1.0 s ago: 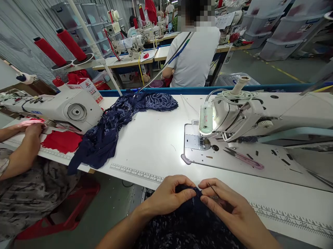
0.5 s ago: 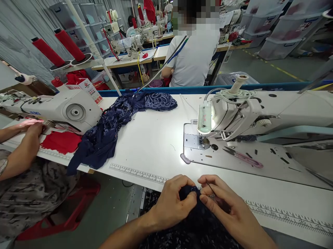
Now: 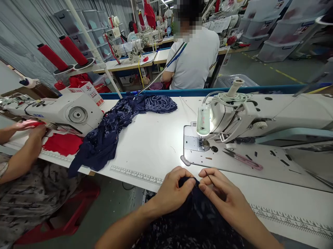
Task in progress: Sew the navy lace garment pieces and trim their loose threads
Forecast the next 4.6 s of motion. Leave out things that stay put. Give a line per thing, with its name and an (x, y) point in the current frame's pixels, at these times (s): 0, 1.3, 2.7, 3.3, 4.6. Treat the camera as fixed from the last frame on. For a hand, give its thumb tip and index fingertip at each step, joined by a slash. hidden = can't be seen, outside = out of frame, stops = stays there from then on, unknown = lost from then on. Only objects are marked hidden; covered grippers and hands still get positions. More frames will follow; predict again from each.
navy lace garment piece: (197, 214) (185, 191) (187, 192) (188, 193) (187, 225)
awl with maroon handle: (219, 190) (217, 169) (217, 163) (221, 163) hidden
left hand: (194, 179)/(194, 183) (196, 155)/(193, 162) (195, 161)/(197, 163) (199, 163)/(198, 166) (179, 186)/(184, 190)
right hand: (200, 180)/(201, 189) (209, 163)/(214, 168) (206, 157)/(204, 158) (209, 155)/(211, 163) (193, 199)/(194, 199)

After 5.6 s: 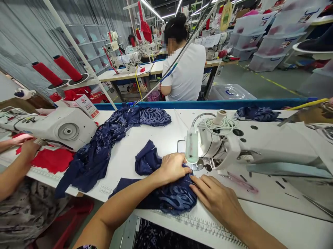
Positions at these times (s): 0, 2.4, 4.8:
navy lace garment piece: (166, 190) (167, 176) outside
left hand: (190, 169)/(186, 166) (185, 174)/(193, 172) outside
right hand: (195, 185)/(192, 179) (214, 180)/(204, 178) outside/(209, 248)

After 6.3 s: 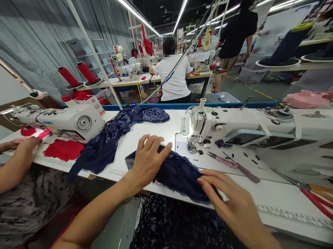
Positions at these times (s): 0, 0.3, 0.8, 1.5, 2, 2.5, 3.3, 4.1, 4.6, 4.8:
navy lace garment piece: (178, 174) (168, 161) (168, 162) (169, 162) (172, 163) (172, 163) (169, 163) (181, 166) (175, 171) (173, 172)
pink thread snips: (224, 160) (224, 160) (224, 160) (224, 160) (218, 155) (218, 167) (201, 172) (209, 168) (221, 155) (221, 154)
left hand: (163, 154)/(174, 150) (187, 178)/(183, 176) (184, 176)/(187, 180) (192, 173)/(188, 181) (190, 171)/(190, 178) (189, 172)/(190, 179) (190, 173)/(191, 180) (187, 163)/(193, 163) (185, 156)/(185, 160) (187, 156)/(188, 160)
right hand: (204, 184)/(199, 183) (192, 178)/(187, 174) (192, 178)/(189, 172) (191, 168)/(187, 174) (225, 162)/(221, 160) (219, 172)/(216, 170) (203, 180)/(208, 183) (200, 169)/(206, 179) (218, 165)/(215, 159) (197, 167)/(198, 164)

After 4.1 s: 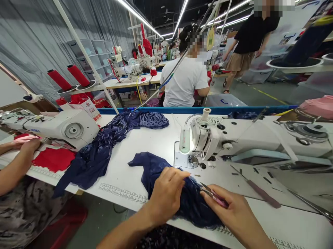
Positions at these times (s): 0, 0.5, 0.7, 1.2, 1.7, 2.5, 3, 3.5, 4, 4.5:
navy lace garment piece: (180, 188) (172, 193) (170, 195) (168, 200) (167, 201) (169, 197) (173, 198) (172, 205) (173, 207) (157, 178)
pink thread snips: (213, 196) (228, 181) (236, 186) stops
left hand: (186, 186)/(193, 185) (184, 176)/(184, 179) (187, 177)/(188, 181) (188, 188)/(190, 186) (186, 190)/(188, 188) (183, 184)/(183, 184) (182, 182)/(183, 183) (189, 191)/(192, 189) (183, 187)/(185, 192) (177, 164)/(175, 161)
right hand: (201, 193)/(209, 204) (224, 190)/(220, 181) (198, 192)/(199, 187) (202, 191)/(197, 185) (216, 182)/(212, 182) (261, 192)/(256, 190) (261, 209)/(258, 215) (199, 196)/(199, 195) (193, 191)/(196, 194) (172, 170)/(179, 181)

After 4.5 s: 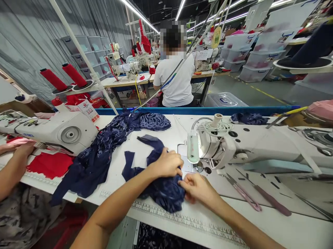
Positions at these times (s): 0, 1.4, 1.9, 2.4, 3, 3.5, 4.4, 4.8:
navy lace garment piece: (161, 183) (169, 162) (169, 160) (169, 157) (168, 155) stops
left hand: (181, 168)/(178, 165) (193, 176)/(196, 176) (192, 173)/(191, 174) (191, 171)/(188, 174) (188, 171)/(189, 175) (186, 174)/(195, 175) (187, 171)/(196, 171) (187, 174)/(196, 172)
right hand: (177, 175)/(184, 186) (204, 188)/(197, 185) (210, 181)/(196, 178) (205, 178)/(199, 174) (204, 179)/(198, 180) (208, 183)/(199, 185) (218, 184)/(202, 176) (218, 183)/(201, 179)

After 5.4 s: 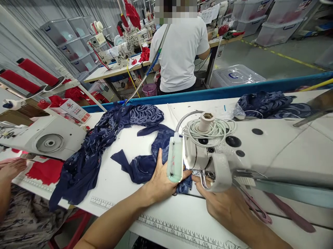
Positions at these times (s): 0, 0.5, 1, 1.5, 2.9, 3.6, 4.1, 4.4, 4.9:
navy lace garment piece: (159, 154) (155, 156) (156, 156) (156, 156) (157, 151) (156, 150) (156, 148) stops
right hand: (218, 191)/(195, 179) (216, 189)/(197, 183) (217, 188)/(197, 184) (215, 185)/(194, 176) (214, 188)/(196, 180) (213, 192)/(192, 180) (214, 191)/(194, 182) (215, 189)/(199, 184) (214, 186)/(197, 182)

